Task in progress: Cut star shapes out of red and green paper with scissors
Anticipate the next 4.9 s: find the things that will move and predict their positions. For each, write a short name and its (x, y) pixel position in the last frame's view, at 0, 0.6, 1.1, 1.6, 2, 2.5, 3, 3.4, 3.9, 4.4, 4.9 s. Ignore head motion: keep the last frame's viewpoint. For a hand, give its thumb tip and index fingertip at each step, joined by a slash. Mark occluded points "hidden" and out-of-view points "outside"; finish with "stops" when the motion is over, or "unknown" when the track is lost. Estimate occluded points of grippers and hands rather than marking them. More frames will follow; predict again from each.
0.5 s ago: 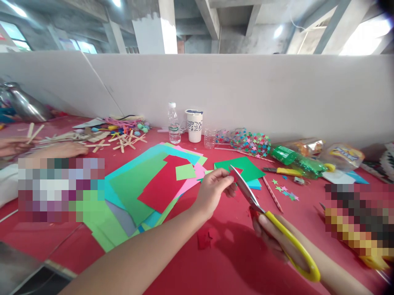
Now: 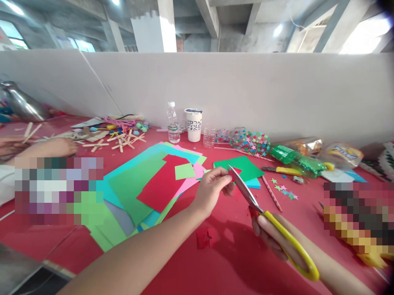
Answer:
left hand: (232, 178)/(231, 183) (232, 177)/(232, 184) (232, 177)/(232, 184) (229, 173)/(227, 177) (233, 173)/(234, 178) (229, 171)/(230, 176) (229, 172)/(230, 175) (229, 172)/(232, 175) (230, 173)/(233, 176) (228, 173)/(230, 176) (229, 171)/(228, 175)

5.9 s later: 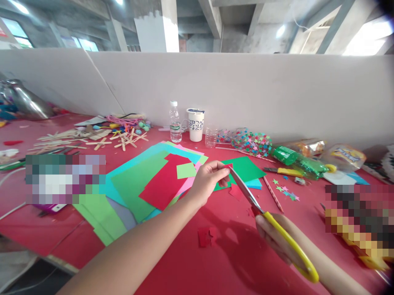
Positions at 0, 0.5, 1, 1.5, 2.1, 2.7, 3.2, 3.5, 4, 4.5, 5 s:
right hand: (250, 212)/(266, 237) (250, 214)/(265, 236) (252, 213)/(264, 235) (259, 213)/(262, 235) (257, 214)/(260, 237) (254, 214)/(260, 238) (253, 213)/(263, 239) stops

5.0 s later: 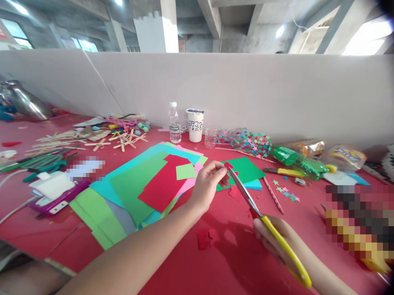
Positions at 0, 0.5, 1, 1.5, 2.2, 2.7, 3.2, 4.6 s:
right hand: (251, 217)/(263, 238) (256, 219)/(259, 240) (253, 215)/(262, 240) (251, 216)/(264, 240) (250, 216)/(267, 241) (250, 216)/(263, 239) (253, 216)/(263, 239) (259, 218)/(260, 238)

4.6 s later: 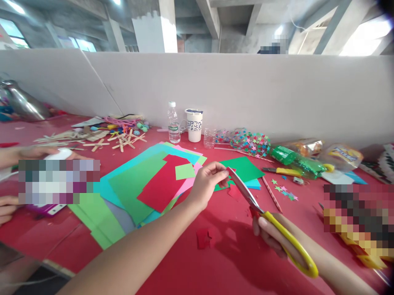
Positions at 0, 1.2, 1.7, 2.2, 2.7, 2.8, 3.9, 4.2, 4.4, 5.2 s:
right hand: (257, 217)/(258, 237) (252, 214)/(261, 238) (250, 214)/(265, 239) (249, 215)/(264, 238) (248, 216)/(262, 236) (249, 217)/(263, 235) (257, 216)/(264, 241) (253, 215)/(266, 239) (252, 215)/(261, 238) (255, 218)/(260, 240)

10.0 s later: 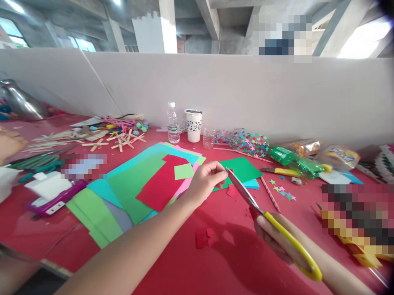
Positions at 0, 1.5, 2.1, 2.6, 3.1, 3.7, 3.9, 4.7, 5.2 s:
scissors with yellow and red handles: (264, 214) (259, 215) (259, 216) (274, 203) (278, 200) (271, 195) (284, 189) (291, 190) (284, 190)
small red paper piece: (229, 173) (229, 173) (228, 173) (243, 192) (257, 212) hidden hidden hidden hidden
left hand: (228, 174)/(226, 178) (229, 174)/(229, 179) (229, 174)/(227, 179) (244, 191)/(241, 196) (257, 211)/(254, 216) (241, 209)/(240, 211) (237, 207)/(241, 211) (236, 199)/(239, 190) (227, 195)/(234, 193)
right hand: (255, 215)/(263, 239) (248, 215)/(262, 238) (247, 217)/(265, 238) (255, 208)/(264, 224) (257, 206)/(270, 226) (258, 199)/(268, 208) (269, 192)/(279, 205) (274, 190)/(282, 204) (268, 194)/(276, 205)

